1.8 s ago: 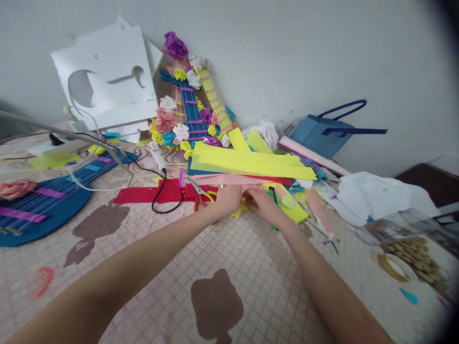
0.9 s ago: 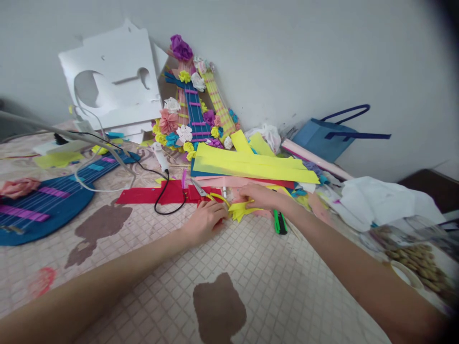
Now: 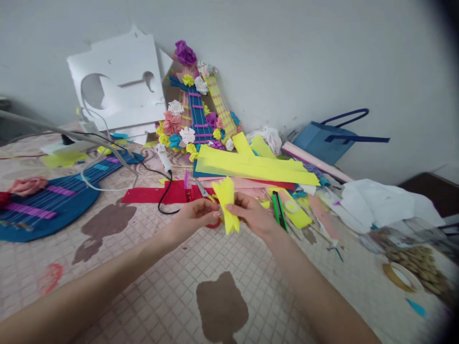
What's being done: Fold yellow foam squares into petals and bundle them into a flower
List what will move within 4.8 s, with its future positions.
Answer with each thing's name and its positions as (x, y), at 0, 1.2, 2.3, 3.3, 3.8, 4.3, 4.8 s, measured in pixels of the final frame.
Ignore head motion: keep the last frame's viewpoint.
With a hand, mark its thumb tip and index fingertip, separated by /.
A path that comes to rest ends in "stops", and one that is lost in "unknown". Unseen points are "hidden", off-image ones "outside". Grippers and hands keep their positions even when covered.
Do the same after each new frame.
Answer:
bundle of yellow strips: (227, 204) (200, 229) (199, 224) (200, 227) (199, 227) (192, 218) (192, 218)
left hand: (220, 214)/(218, 213) (200, 226)/(194, 230) (200, 222)/(194, 230) (201, 221)/(196, 228) (203, 223)/(196, 229) (198, 218)/(196, 221) (197, 215)/(198, 217)
right hand: (228, 207)/(226, 202) (204, 222)/(206, 226) (209, 216)/(212, 225) (204, 221)/(207, 228) (203, 222)/(207, 229) (192, 236)/(194, 212) (196, 226)/(202, 232)

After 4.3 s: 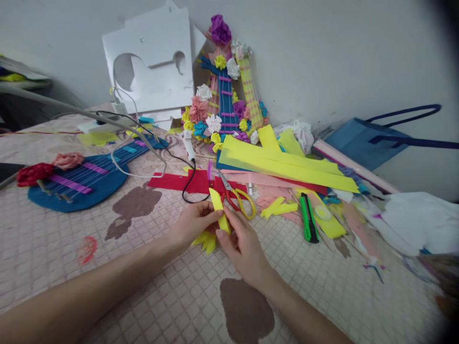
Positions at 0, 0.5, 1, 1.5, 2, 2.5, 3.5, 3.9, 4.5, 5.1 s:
bundle of yellow strips: (219, 211) (220, 211) (192, 190) (210, 219) (208, 215) (208, 212) (215, 214) (216, 215) (214, 207) (215, 208)
left hand: (226, 212)/(222, 215) (226, 209)/(224, 210) (207, 188)/(212, 193) (208, 228)/(201, 225) (209, 218)/(200, 216) (210, 214)/(200, 215) (221, 215)/(207, 217) (225, 217)/(210, 220) (226, 215)/(214, 218) (225, 219)/(216, 219)
right hand: (221, 231)/(222, 205) (225, 220)/(229, 227) (230, 217)/(229, 223) (220, 230)/(215, 226) (217, 224)/(219, 230) (219, 224)/(221, 231) (227, 212)/(231, 211) (224, 213)/(228, 219) (228, 215)/(222, 204) (225, 216)/(221, 209)

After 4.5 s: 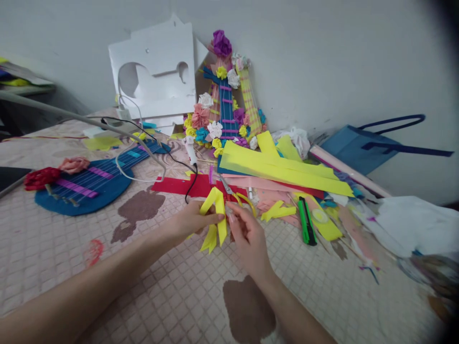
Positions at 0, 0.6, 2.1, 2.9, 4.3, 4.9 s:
bundle of yellow strips: (217, 210) (218, 211) (221, 212) (219, 209) (217, 228) (205, 195)
left hand: (228, 217)/(216, 221) (227, 221)/(219, 222) (230, 218)/(222, 226) (229, 216)/(219, 222) (224, 202)/(243, 214) (210, 201)/(208, 212)
right hand: (231, 218)/(225, 207) (228, 219)/(223, 212) (232, 222)/(231, 224) (225, 225)/(229, 198) (219, 224)/(223, 234) (230, 223)/(228, 230)

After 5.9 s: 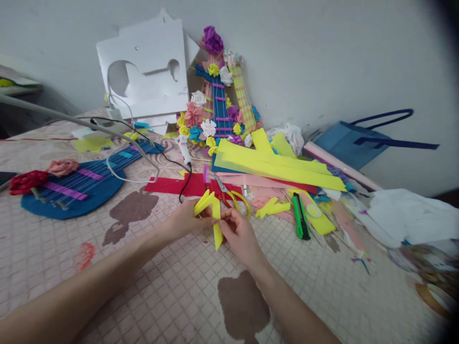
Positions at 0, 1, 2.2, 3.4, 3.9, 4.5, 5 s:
green utility knife: (300, 216) (300, 216) (281, 200) (281, 210) stops
left hand: (217, 220)/(210, 218) (219, 217)/(210, 216) (220, 214)/(209, 215) (221, 215)/(212, 221) (222, 217)/(211, 224) (221, 213)/(211, 217) (218, 207)/(207, 211)
right hand: (219, 221)/(220, 221) (274, 208)/(265, 203) (290, 207)/(284, 200) (229, 219)/(233, 226) (228, 224)/(231, 229) (225, 223)/(222, 205) (217, 231)/(219, 202)

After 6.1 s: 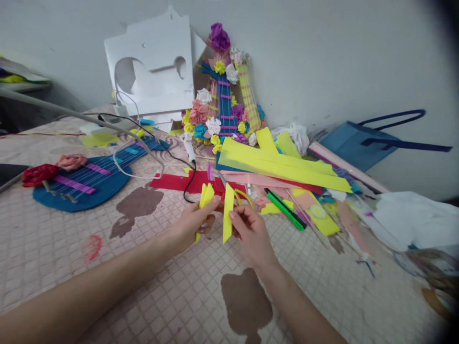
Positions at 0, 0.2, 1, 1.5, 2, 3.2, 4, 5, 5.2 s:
bundle of yellow strips: (212, 205) (213, 216) (215, 222) (225, 215) (220, 215) (211, 228) (219, 231) (204, 228) (199, 228)
left hand: (224, 202)/(221, 210) (220, 200)/(224, 208) (231, 212)/(239, 214) (229, 215)/(225, 210) (208, 219)/(207, 222) (205, 229)/(208, 229) (208, 230)/(210, 232) (197, 229)/(199, 230) (191, 231)/(199, 224)
right hand: (228, 213)/(231, 222) (225, 215)/(227, 223) (215, 222)/(214, 216) (223, 215)/(228, 221) (238, 209)/(233, 206) (222, 230)/(220, 232) (243, 213)/(225, 204) (218, 230)/(216, 234) (218, 230)/(217, 233)

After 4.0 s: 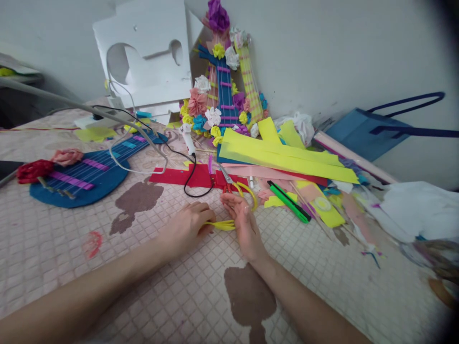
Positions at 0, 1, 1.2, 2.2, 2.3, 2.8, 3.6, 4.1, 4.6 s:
bundle of yellow strips: (221, 226) (206, 223) (200, 223) (218, 224) (216, 224) (221, 211) (224, 195) (217, 192) (223, 197)
small white spool: (323, 204) (323, 204) (323, 204) (323, 204) (323, 204) hidden hidden (249, 201) (242, 206)
left hand: (210, 225)/(213, 227) (199, 224)/(201, 225) (193, 226)/(200, 218) (210, 224)/(209, 227) (209, 223)/(209, 227) (208, 216)/(208, 219) (231, 200)/(221, 202) (223, 195)/(222, 197) (228, 201)/(229, 201)
right hand: (246, 207)/(226, 198) (220, 225)/(219, 228) (220, 224)/(219, 228) (217, 225)/(217, 226) (217, 225)/(217, 226) (291, 191)/(288, 190) (337, 196)/(338, 196) (259, 201)/(250, 201) (248, 214)/(243, 211)

